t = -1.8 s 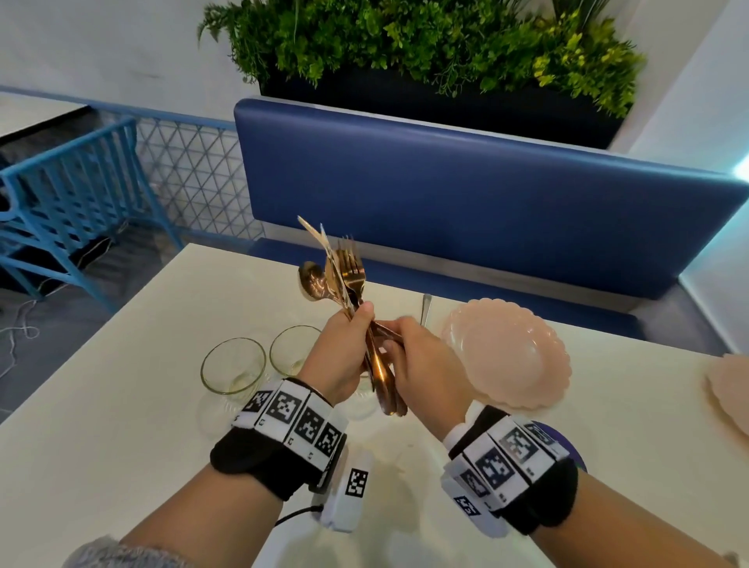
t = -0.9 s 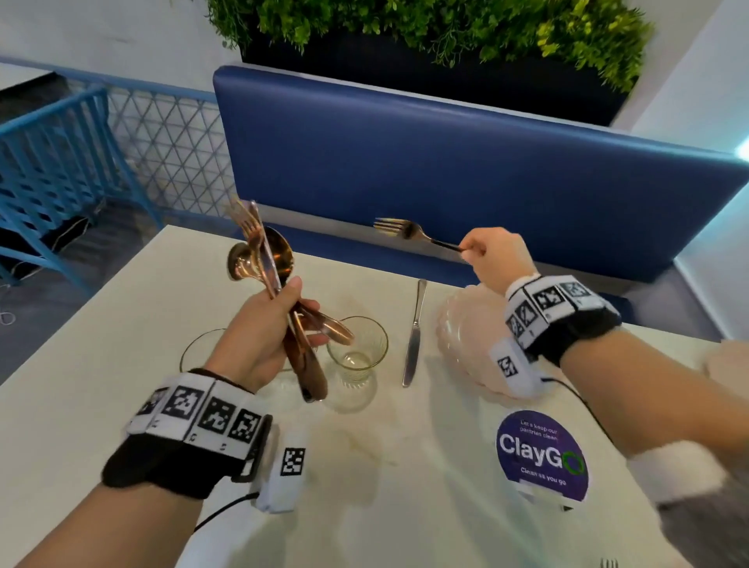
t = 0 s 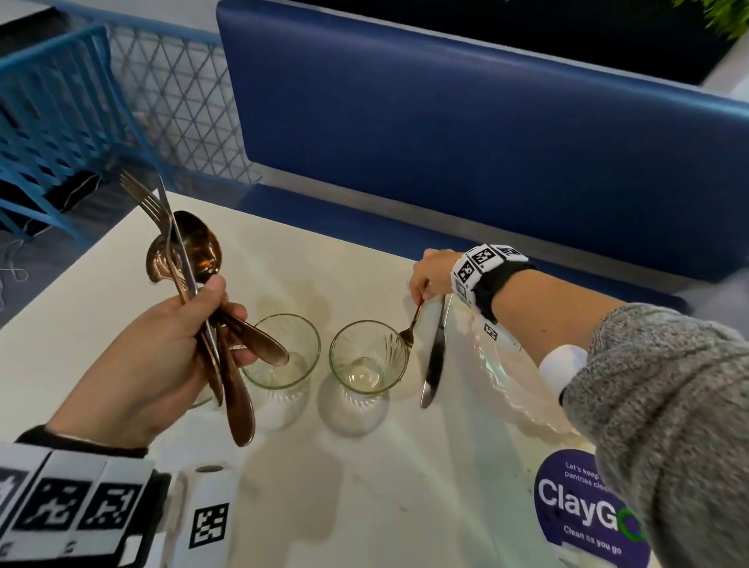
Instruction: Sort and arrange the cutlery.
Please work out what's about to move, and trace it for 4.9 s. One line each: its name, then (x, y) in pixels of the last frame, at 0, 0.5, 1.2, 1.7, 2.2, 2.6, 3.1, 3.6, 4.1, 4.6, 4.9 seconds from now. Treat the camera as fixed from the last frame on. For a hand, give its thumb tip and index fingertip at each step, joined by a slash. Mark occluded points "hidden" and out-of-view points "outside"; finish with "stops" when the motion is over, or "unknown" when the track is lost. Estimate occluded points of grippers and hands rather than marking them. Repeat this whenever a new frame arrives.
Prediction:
bunch of copper cutlery: (201, 305) (288, 298) (391, 301) (499, 312) (533, 332) (509, 339) (504, 347) (484, 342) (284, 295) (201, 283) (198, 291)
copper fork: (414, 321) (419, 198) (613, 250) outside (660, 390) (633, 388) (632, 360) stops
copper spoon: (225, 302) (307, 296) (427, 299) (551, 316) (587, 338) (554, 343) (544, 349) (520, 362) (556, 201) (434, 308) (417, 311)
table knife: (199, 310) (290, 305) (394, 304) (499, 314) (531, 334) (508, 341) (504, 354) (473, 344) (284, 299) (201, 285) (198, 294)
copper spoon: hidden hidden hidden hidden hidden hidden hidden hidden (287, 281) (207, 273) (203, 280)
copper fork: (183, 281) (274, 280) (380, 284) (489, 290) (524, 311) (500, 318) (491, 330) (459, 313) (266, 277) (178, 267) (176, 275)
left hand: (216, 271)/(229, 298) (305, 275)/(316, 294) (404, 276)/(426, 297) (509, 286)/(533, 311) (545, 305)/(565, 331) (520, 314)/(541, 338) (519, 332)/(542, 338) (492, 326)/(533, 327) (314, 277)/(346, 276) (231, 265)/(261, 263) (224, 277)/(257, 274)
right hand: (424, 302)/(420, 308) (450, 216)/(440, 224) (607, 282)/(597, 271) outside (652, 340)/(652, 347) (617, 341)/(632, 338) (654, 306)/(666, 313) (515, 416)/(511, 426) (590, 215)/(578, 224) (441, 252)/(446, 261) (418, 276)/(428, 289)

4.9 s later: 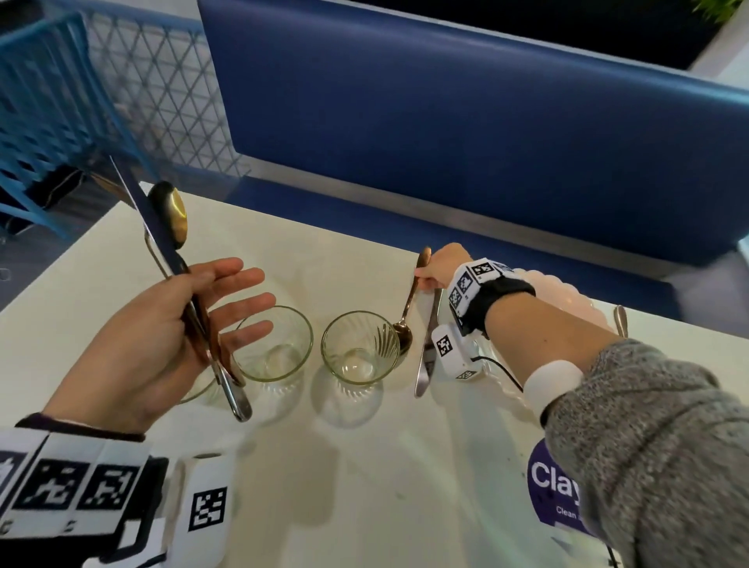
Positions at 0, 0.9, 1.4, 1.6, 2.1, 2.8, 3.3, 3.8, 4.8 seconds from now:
bunch of copper cutlery: (185, 283) (218, 310) (451, 398) (547, 407) outside outside outside (709, 391) (727, 404)
table knife: (185, 287) (217, 316) (448, 403) (547, 418) (747, 467) outside outside (731, 416) outside
copper spoon: (190, 272) (226, 294) (450, 359) (538, 367) (692, 385) outside outside (714, 398) (737, 406)
copper fork: (161, 267) (201, 291) hidden hidden hidden hidden outside (704, 387) (720, 395)
left hand: (212, 269)/(245, 265) (244, 295)/(280, 288) (474, 371)/(511, 361) (567, 386)/(605, 375) outside outside outside (724, 392)/(732, 399) (737, 410)/outside
right hand: (410, 266)/(420, 278) (431, 254)/(436, 264) (487, 444)/(473, 435) (592, 486)/(554, 446) outside outside outside (730, 355)/outside outside

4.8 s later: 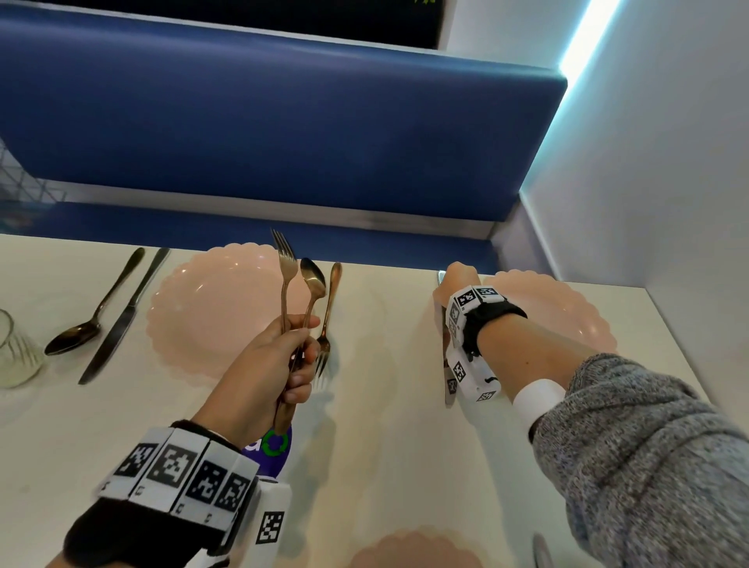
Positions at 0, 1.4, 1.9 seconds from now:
table knife: (446, 340) (443, 296) (443, 296)
copper spoon: (304, 326) (350, 312) (414, 302)
copper fork: (284, 319) (280, 328) (264, 322)
left hand: (307, 329)/(325, 321) (303, 317)/(327, 324) (280, 313)/(292, 328)
right hand: (447, 285)/(450, 292) (355, 320)/(351, 315) (406, 304)/(409, 303)

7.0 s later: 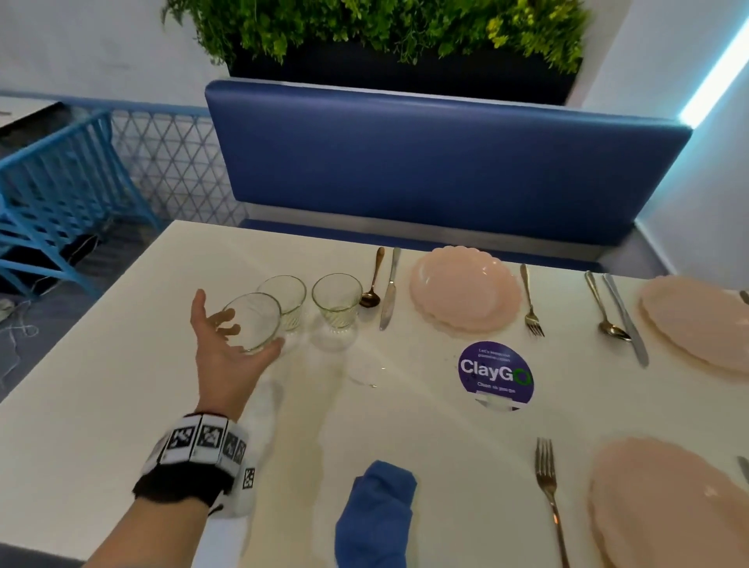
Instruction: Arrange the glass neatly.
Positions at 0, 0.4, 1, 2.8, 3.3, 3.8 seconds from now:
clear ribbed drinking glass: (250, 324) (519, 391) hidden (649, 360) stops
clear ribbed drinking glass: (284, 301) (284, 301) (284, 301) (280, 308) (528, 427) hidden
left hand: (280, 338)/(200, 291) (597, 432)/(512, 305) unknown

